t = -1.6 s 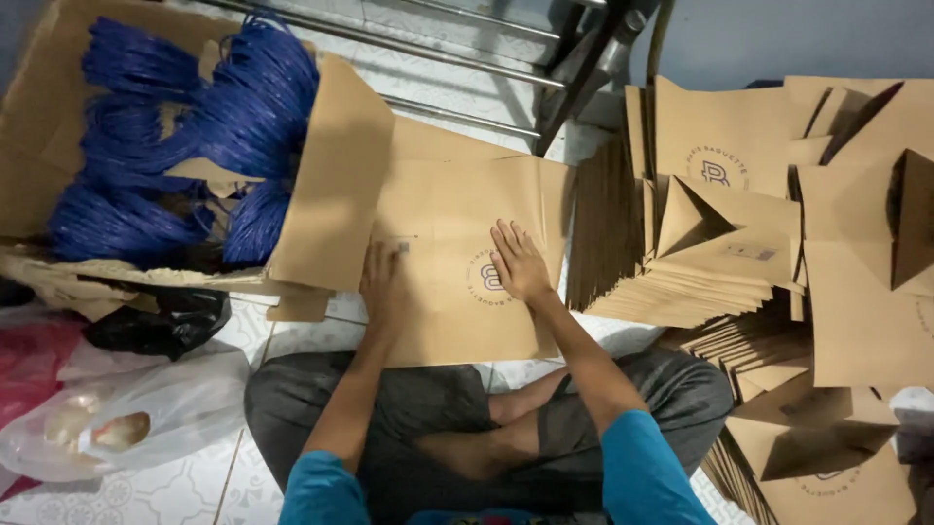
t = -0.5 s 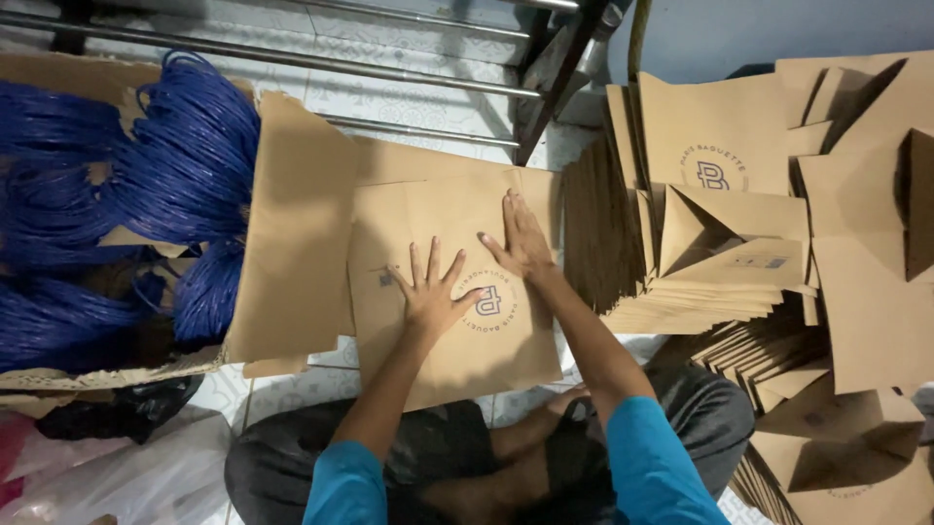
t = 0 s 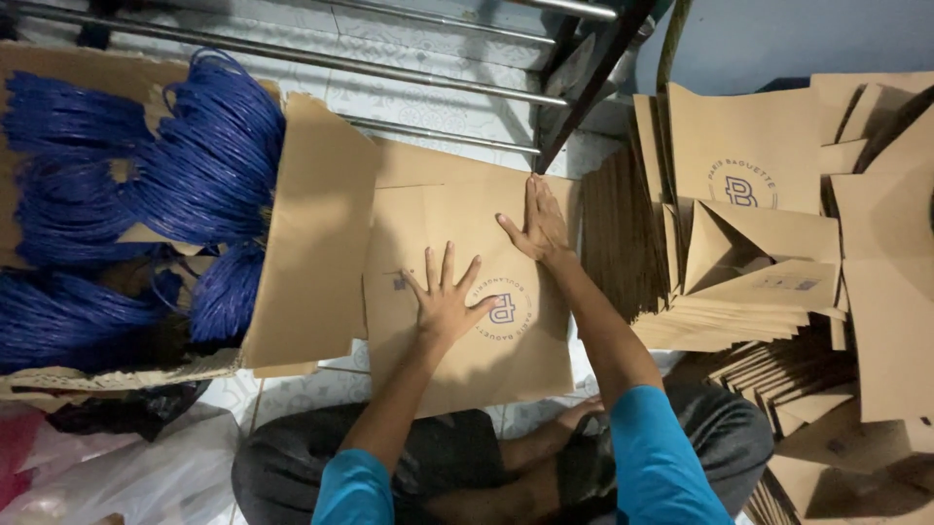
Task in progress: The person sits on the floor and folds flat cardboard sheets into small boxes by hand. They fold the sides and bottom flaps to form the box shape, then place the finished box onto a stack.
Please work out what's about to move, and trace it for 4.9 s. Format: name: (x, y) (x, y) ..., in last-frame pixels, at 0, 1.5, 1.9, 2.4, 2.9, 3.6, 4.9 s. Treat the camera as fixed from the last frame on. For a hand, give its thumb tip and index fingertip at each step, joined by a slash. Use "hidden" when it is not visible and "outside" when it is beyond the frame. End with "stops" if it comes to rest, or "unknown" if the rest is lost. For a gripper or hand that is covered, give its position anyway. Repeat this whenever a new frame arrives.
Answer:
brown paper bag with blue logo: (468, 292) (472, 294) (472, 294) (473, 302) (593, 337) (600, 425) (510, 346)
left hand: (499, 303)/(479, 261) (503, 306)/(481, 262) (504, 299)/(480, 259) (443, 293)/(433, 268) (481, 337)/(481, 337) (405, 372)/(373, 335) (462, 365)/(496, 329)
right hand: (495, 216)/(527, 176) (506, 226)/(536, 193) (519, 240)/(536, 213) (552, 292)/(561, 293) (677, 357)/(675, 337) (856, 484)/(796, 367) (556, 426)/(577, 356)

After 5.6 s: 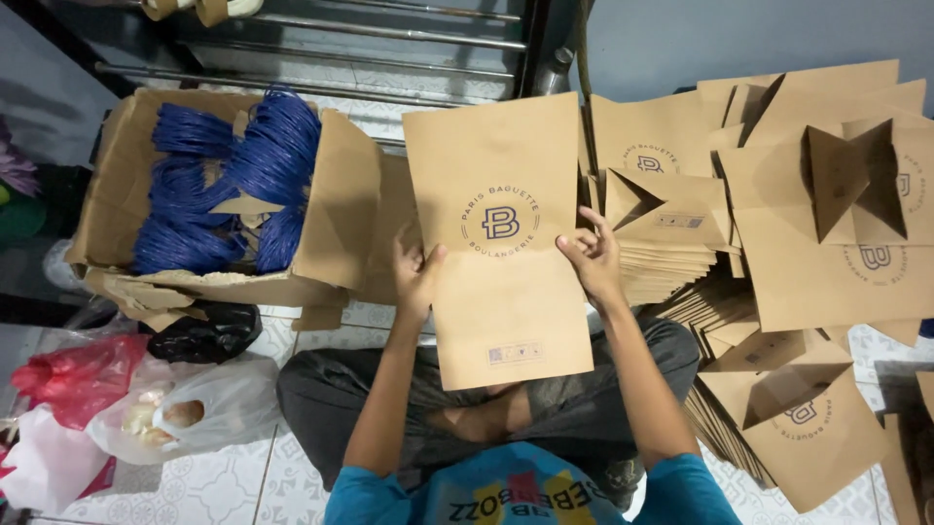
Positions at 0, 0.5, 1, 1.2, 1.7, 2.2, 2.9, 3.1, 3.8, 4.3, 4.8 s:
brown paper bag with blue logo: (501, 241) (487, 231) (484, 229) (485, 231) (480, 234) (465, 254) (453, 242) (453, 247) (444, 251) stops
left hand: (444, 246)/(407, 222) (435, 236)/(412, 222) (422, 240)/(401, 227) (423, 241)/(416, 233) (424, 221)/(412, 212) (434, 215)/(434, 212) (433, 233)/(427, 215) (449, 260)/(435, 229) (408, 315)/(375, 265) (420, 333)/(412, 282) (392, 264)/(362, 238)
right hand: (563, 240)/(582, 212) (541, 228)/(556, 209) (550, 226)/(550, 216) (552, 226)/(549, 215) (512, 227)/(522, 225) (484, 268)/(491, 280) (432, 248)/(422, 235) (441, 257)/(433, 235) (485, 205)/(496, 182) (425, 276)/(418, 252) (467, 266)/(465, 240)

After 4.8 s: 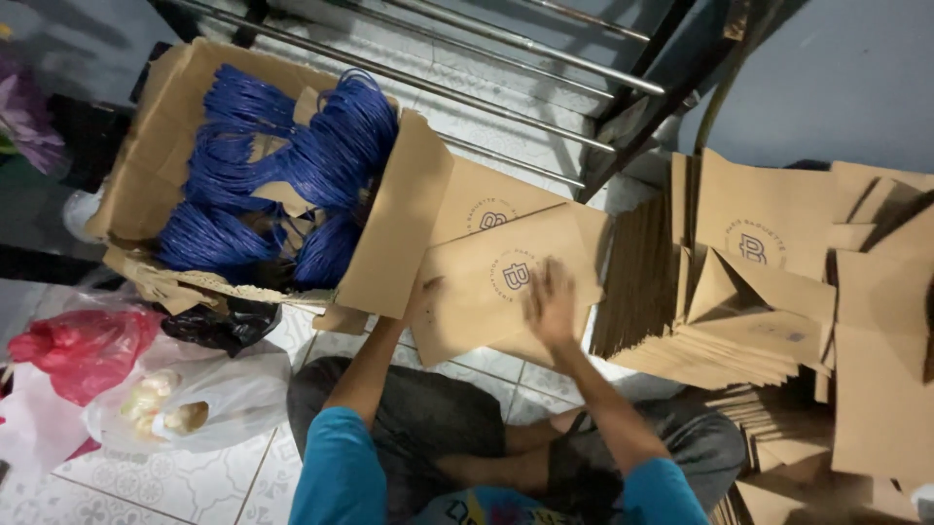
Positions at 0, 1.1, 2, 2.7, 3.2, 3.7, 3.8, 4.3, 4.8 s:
brown paper bag with blue logo: (504, 281) (608, 263) (603, 352) (583, 348) (584, 345) (584, 349) (580, 344) (582, 281) (573, 290)
left hand: (443, 280)/(417, 243) (427, 330)/(489, 286) (539, 316)/(550, 312) (507, 301)/(514, 302) (522, 302)/(509, 291) (560, 325)/(543, 320) (556, 316)/(539, 316) (561, 304)/(500, 262) (610, 386)/(603, 302)
right hand: (523, 299)/(527, 271) (694, 323)/(678, 314) (720, 343)/(718, 335) (710, 335)/(718, 317) (719, 332)/(714, 318) (680, 299)/(690, 307) (679, 296)/(692, 303) (671, 303)/(693, 312) (568, 389)/(607, 321)

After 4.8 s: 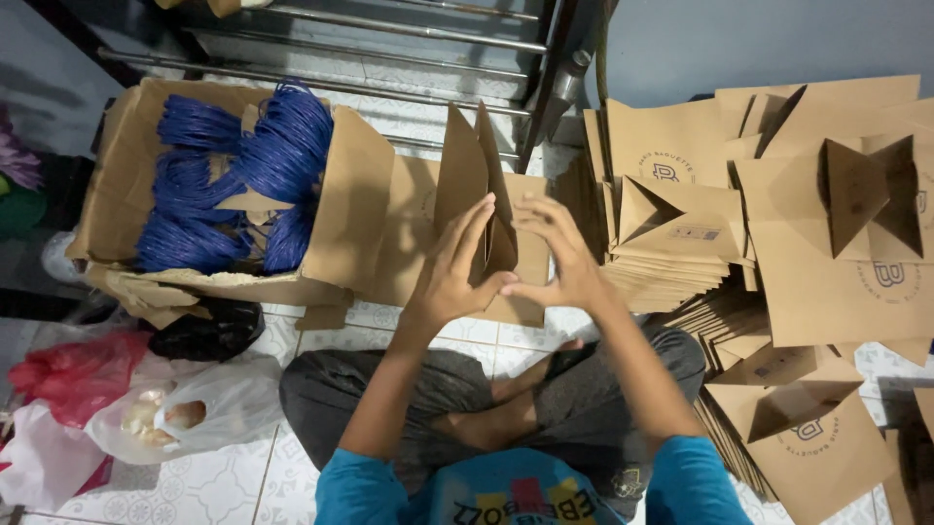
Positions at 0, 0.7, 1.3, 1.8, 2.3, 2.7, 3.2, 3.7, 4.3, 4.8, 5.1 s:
brown paper bag with blue logo: (474, 204) (499, 203) (487, 208) (511, 216) (517, 224) (509, 218) (508, 215) (505, 215) (498, 220) (509, 212) (506, 214)
left hand: (522, 277)/(497, 206) (498, 259)/(467, 257) (467, 284)/(451, 245) (485, 255)/(474, 216) (502, 313)/(491, 272) (494, 299)/(490, 293) (503, 304)/(496, 301) (465, 255)/(493, 243) (510, 277)/(509, 269) (504, 272)/(489, 275) (519, 268)/(499, 271)
right hand: (493, 292)/(509, 226) (504, 261)/(509, 248) (511, 289)/(485, 267) (560, 241)/(561, 206) (530, 311)/(537, 268) (539, 296)/(538, 289) (526, 298)/(521, 291) (578, 267)/(559, 256) (505, 284)/(506, 274) (527, 287)/(521, 277) (547, 292)/(537, 276)

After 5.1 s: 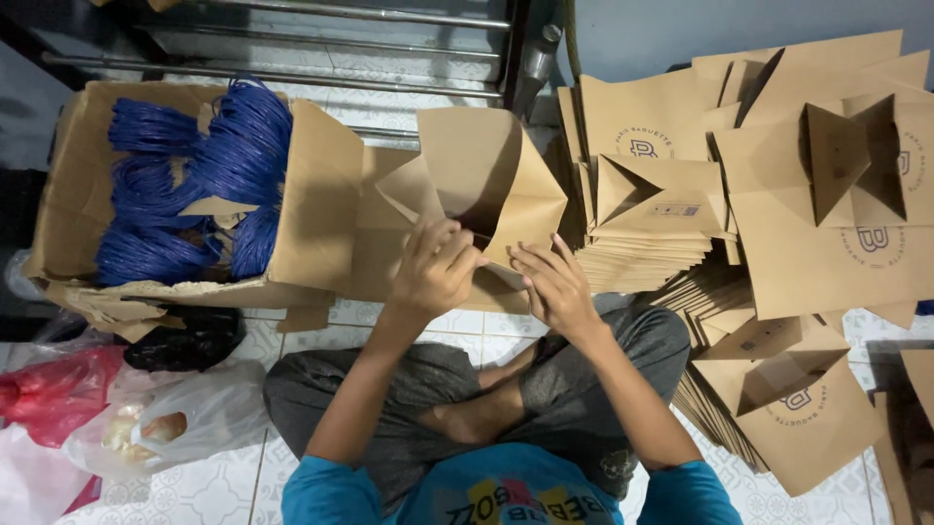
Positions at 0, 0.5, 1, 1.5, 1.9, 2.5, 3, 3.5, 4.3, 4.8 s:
brown paper bag with blue logo: (474, 200) (493, 208) (491, 213) (493, 196) (507, 200) (482, 216) (503, 208) (464, 214) (471, 217) (474, 214)
left hand: (489, 256)/(470, 260) (437, 244)/(436, 242) (452, 228)/(430, 208) (495, 261)/(497, 253) (456, 266)/(460, 259) (441, 235)/(418, 189) (487, 269)/(479, 263) (446, 253)/(423, 247) (479, 286)/(472, 264) (468, 282)/(469, 276)
right hand: (522, 277)/(512, 262) (496, 270)/(494, 245) (514, 264)/(510, 247) (506, 260)/(510, 259) (518, 250)/(523, 251) (517, 257)/(534, 246) (503, 270)/(500, 260) (503, 294)/(501, 272) (500, 283)/(506, 254) (500, 287)/(507, 237)

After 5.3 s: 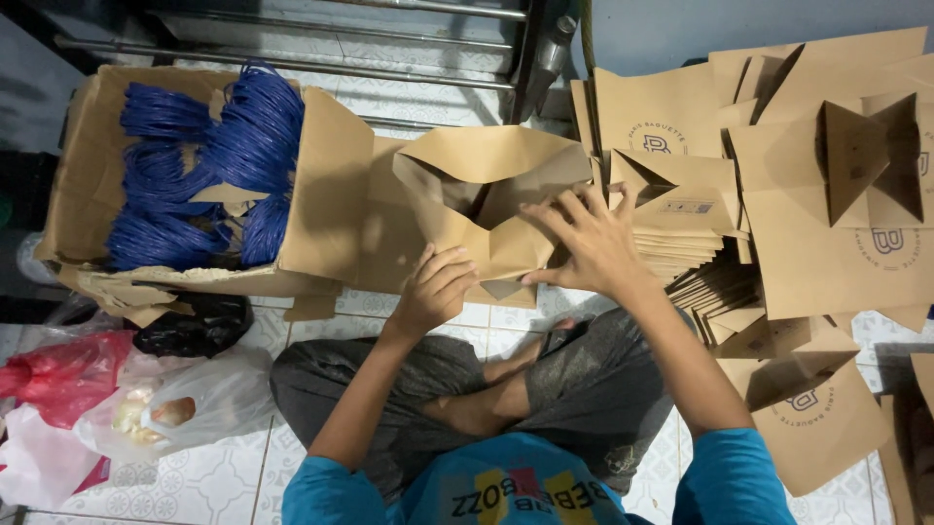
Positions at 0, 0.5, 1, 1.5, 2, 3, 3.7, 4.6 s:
brown paper bag with blue logo: (490, 207) (482, 203) (494, 200) (489, 201) (494, 192) (488, 184) (510, 215) (498, 181)
left hand: (475, 277)/(478, 276) (476, 272)/(478, 271) (483, 270)/(477, 267) (490, 284)/(482, 282) (477, 242)/(484, 229) (479, 236)/(464, 239) (431, 218)/(426, 207) (505, 253)/(505, 245)
right hand: (520, 281)/(530, 218) (516, 271)/(522, 258) (525, 263)/(527, 259) (541, 262)/(534, 257) (554, 238)/(534, 226) (510, 256)/(505, 250) (510, 252)/(520, 238) (525, 256)/(529, 252)

